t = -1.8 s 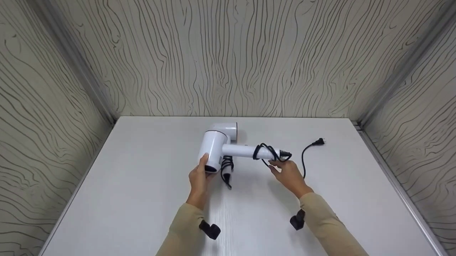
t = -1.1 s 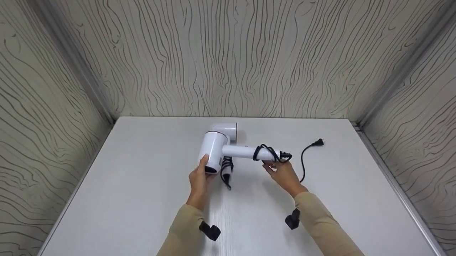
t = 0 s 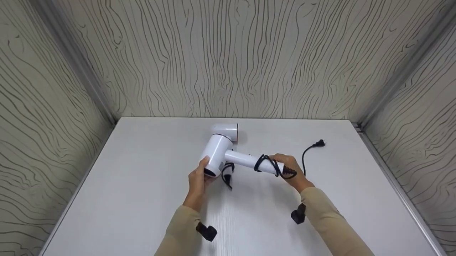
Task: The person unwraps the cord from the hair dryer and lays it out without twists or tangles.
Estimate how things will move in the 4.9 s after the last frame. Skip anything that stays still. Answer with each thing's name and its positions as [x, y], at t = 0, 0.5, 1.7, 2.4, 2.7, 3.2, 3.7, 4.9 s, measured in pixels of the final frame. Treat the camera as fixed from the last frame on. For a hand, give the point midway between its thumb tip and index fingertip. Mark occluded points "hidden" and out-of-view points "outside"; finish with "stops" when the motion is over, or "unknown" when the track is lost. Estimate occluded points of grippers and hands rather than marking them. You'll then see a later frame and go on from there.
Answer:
white hair dryer with black cord: [232, 156] [234, 159] [230, 159] [227, 156] [225, 155] stops
right hand: [273, 169] [278, 164] [285, 164] [290, 169] [291, 170] [291, 174] [291, 184] [294, 194]

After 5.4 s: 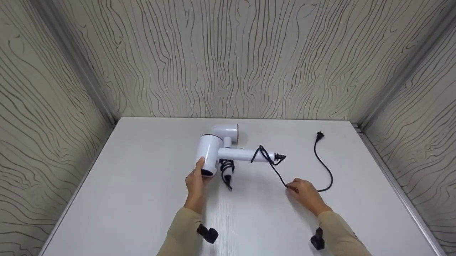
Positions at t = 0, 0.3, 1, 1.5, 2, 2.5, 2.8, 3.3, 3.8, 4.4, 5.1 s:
right hand: [292, 195] [291, 193] [288, 188] [284, 180] [279, 177] [278, 175] [279, 174] [284, 174] [283, 172] [285, 171] [288, 171]

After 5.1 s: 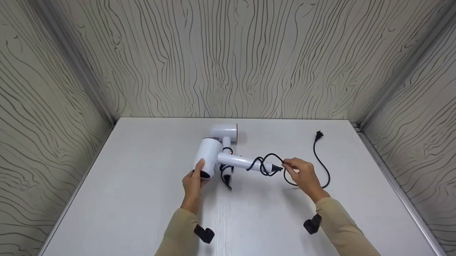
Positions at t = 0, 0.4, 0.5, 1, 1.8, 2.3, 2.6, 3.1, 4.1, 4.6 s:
white hair dryer with black cord: [224, 159] [223, 157] [222, 157] [220, 154] stops
right hand: [288, 171] [288, 172] [288, 172] [287, 176] [293, 188] [296, 194] [298, 195] [300, 195] [297, 193] [296, 185]

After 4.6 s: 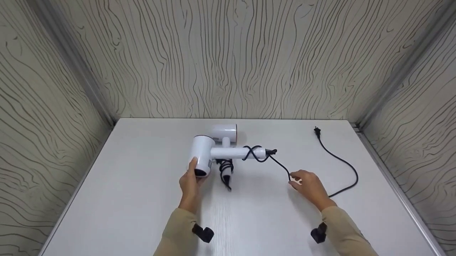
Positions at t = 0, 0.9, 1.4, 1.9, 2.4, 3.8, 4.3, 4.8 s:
right hand: [296, 185] [288, 172] [284, 169] [284, 170] [284, 169] [286, 167] [287, 168] [287, 172]

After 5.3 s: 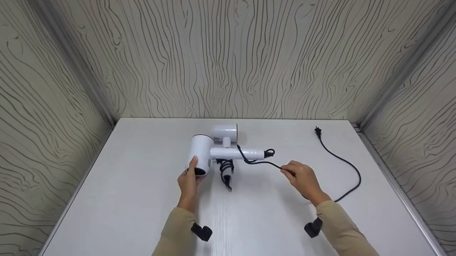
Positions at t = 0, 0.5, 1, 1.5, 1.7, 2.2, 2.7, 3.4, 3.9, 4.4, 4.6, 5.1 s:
right hand: [286, 177] [287, 181] [286, 184] [287, 185] [286, 186] [284, 189] [284, 188] [280, 185] [277, 178] [272, 172] stops

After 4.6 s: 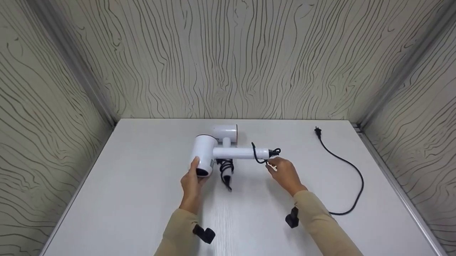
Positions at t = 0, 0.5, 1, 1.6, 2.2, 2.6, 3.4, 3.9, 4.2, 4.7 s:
right hand: [272, 171] [274, 171] [277, 168] [280, 163] [283, 161] [284, 164] [280, 173] [279, 177] stops

